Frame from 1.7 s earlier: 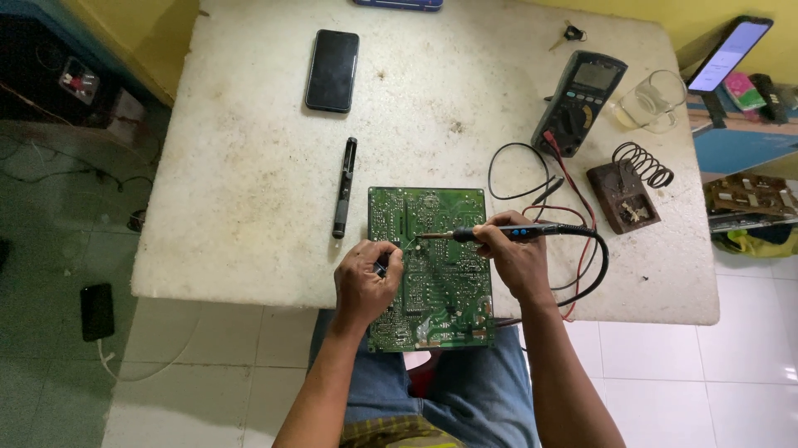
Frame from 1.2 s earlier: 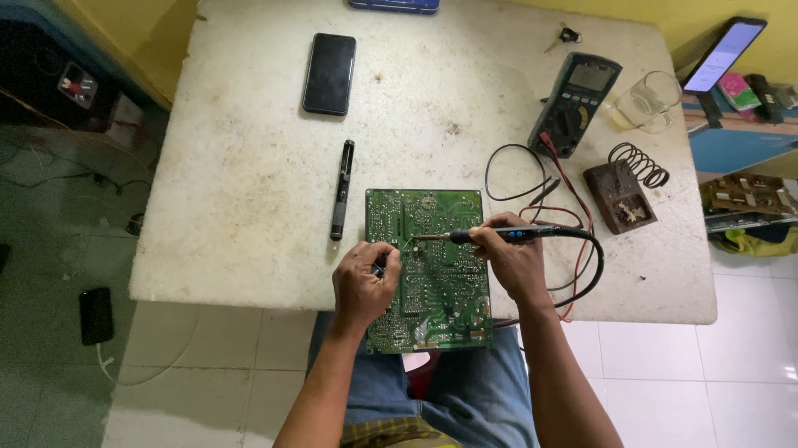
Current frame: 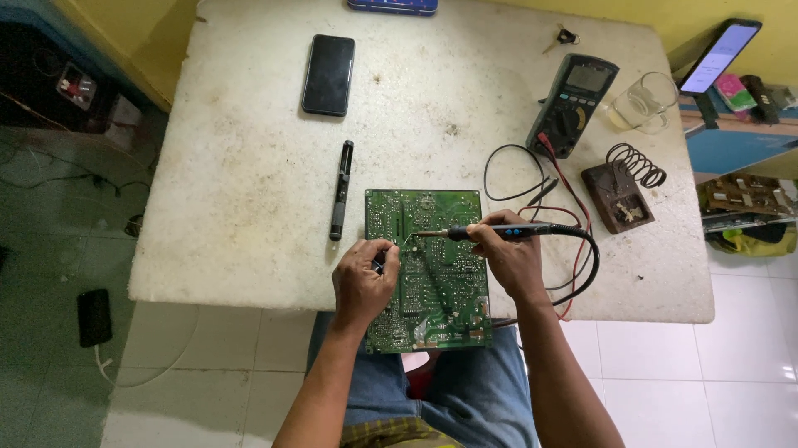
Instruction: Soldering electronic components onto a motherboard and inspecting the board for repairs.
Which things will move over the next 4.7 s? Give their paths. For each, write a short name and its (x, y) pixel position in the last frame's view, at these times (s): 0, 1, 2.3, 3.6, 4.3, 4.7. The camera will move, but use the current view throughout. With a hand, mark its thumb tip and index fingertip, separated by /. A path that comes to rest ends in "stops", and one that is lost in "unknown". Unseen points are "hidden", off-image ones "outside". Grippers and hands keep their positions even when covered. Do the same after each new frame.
black soldering iron: (484, 231) (484, 214) (508, 317) (522, 367) (502, 287) (492, 280)
blue spool of solder wire: (378, 264) (381, 243) (422, 351) (415, 392) (388, 300) (388, 299)
left hand: (395, 249)/(395, 252) (398, 227)/(398, 233) (457, 338)/(456, 342) (453, 389)/(455, 384) (404, 284)/(404, 282) (405, 283)/(406, 281)
right hand: (465, 225)/(474, 228) (464, 208)/(474, 210) (492, 315)/(479, 308) (496, 372)/(497, 367) (486, 278)/(494, 276) (481, 268)/(486, 268)

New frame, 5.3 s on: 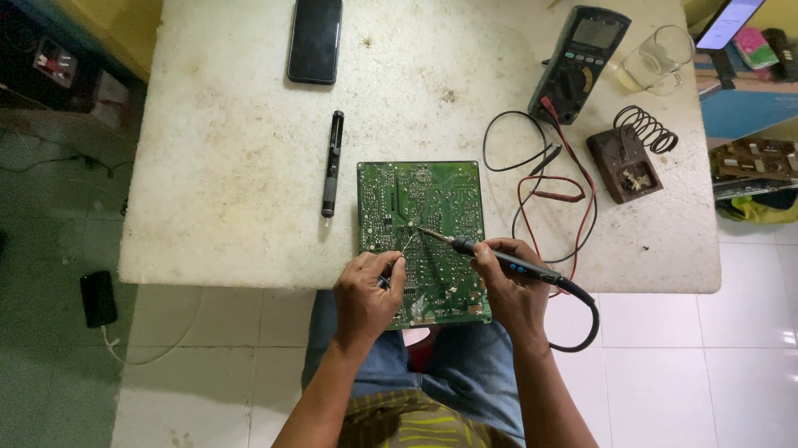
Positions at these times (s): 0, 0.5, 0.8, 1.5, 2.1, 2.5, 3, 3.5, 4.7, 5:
black soldering iron: (489, 255) (490, 259) (491, 258) (495, 261) (492, 265) (493, 265) stops
right hand: (476, 243)/(482, 243) (477, 249)/(484, 249) (480, 247)/(485, 249) (481, 250)/(490, 252) (480, 252)/(487, 255) stops

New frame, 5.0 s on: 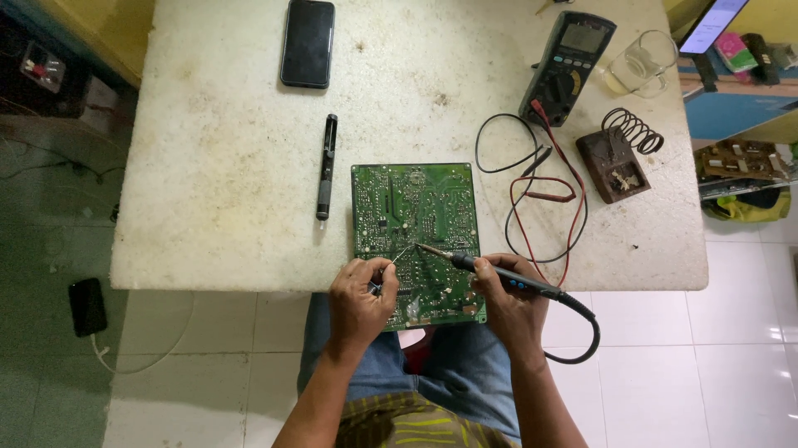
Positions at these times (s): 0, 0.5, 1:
black soldering iron: (489, 270) (488, 274) (535, 273)
right hand: (473, 255)/(481, 258) (474, 259)/(482, 262) (530, 267)/(530, 264)

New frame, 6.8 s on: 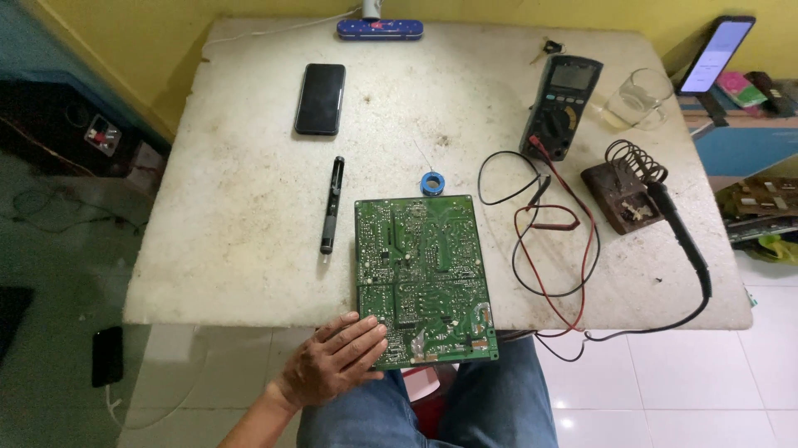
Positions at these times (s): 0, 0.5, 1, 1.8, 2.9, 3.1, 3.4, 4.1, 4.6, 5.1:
green circuit board: (423, 279) (444, 217) (456, 171) (433, 239) stops
left hand: (386, 372)/(387, 342) (386, 227)/(391, 208) (403, 126)/(399, 157) (386, 194)/(381, 178) stops

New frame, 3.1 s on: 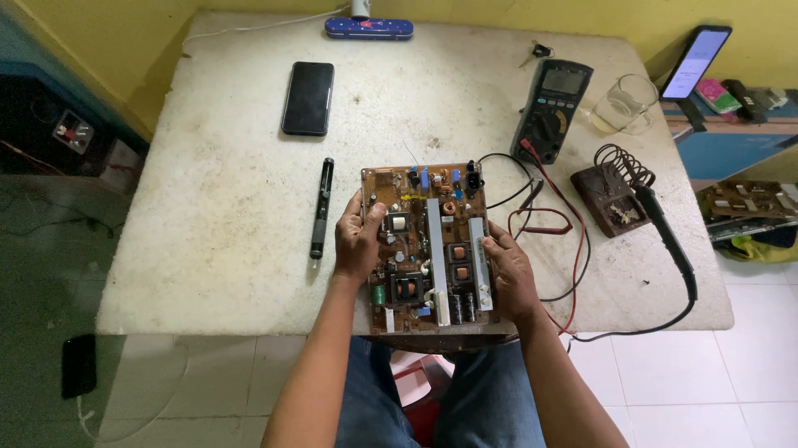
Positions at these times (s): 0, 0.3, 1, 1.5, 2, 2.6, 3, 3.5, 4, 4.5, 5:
green circuit board: (428, 248) (427, 245) (427, 246) (427, 247) (428, 247) (457, 221) (442, 283) (427, 302) (425, 301) (404, 303) (416, 276)
left hand: (380, 204)/(373, 183) (382, 204)/(374, 183) (379, 204)/(372, 183) (380, 205)/(372, 184) (379, 205)/(372, 185) (404, 224)/(390, 186) (382, 320)/(379, 321) (392, 344)/(388, 345) (374, 394)/(345, 366) (327, 341)/(316, 313) (364, 199)/(369, 178)
right hand: (488, 239)/(482, 218) (487, 240)/(481, 217) (488, 240)/(482, 217) (489, 240)/(483, 217) (487, 240)/(481, 217) (492, 263)/(512, 216) (490, 312)/(485, 271) (482, 323)/(472, 293) (479, 273)/(469, 242) (458, 240)/(462, 234) (488, 337)/(482, 325)

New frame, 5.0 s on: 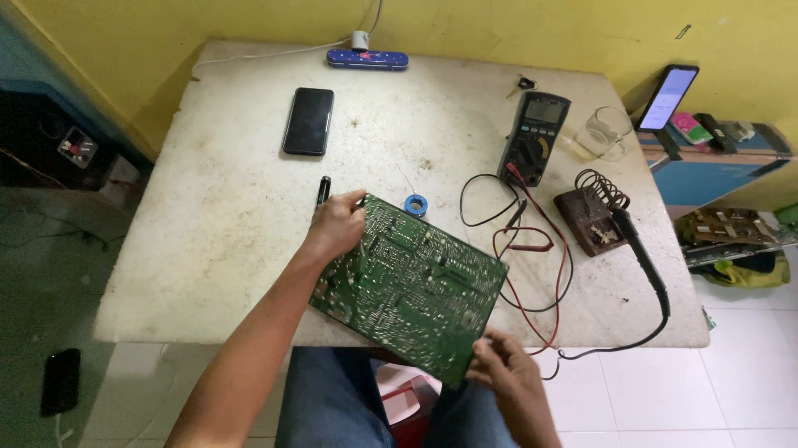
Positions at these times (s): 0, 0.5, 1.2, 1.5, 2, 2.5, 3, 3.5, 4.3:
green circuit board: (409, 286) (418, 298) (418, 272) stops
black soldering iron: (631, 238) (631, 238) (631, 238) (631, 238) (631, 238) (631, 238) (631, 238) (631, 238) (650, 370)
blue spool of solder wire: (415, 204) (409, 188) (400, 164) (396, 154) outside (412, 432) outside (337, 409) (350, 378)
left hand: (362, 212)/(367, 193) (444, 213)/(460, 215) (424, 188)/(415, 184) (398, 155)/(402, 139) (420, 435)/outside (453, 435)/(453, 420) outside (384, 403)/(366, 414) (377, 370)/(383, 359)
right hand: (477, 347)/(472, 335) (424, 376)/(422, 379) (458, 400)/(454, 391) unknown

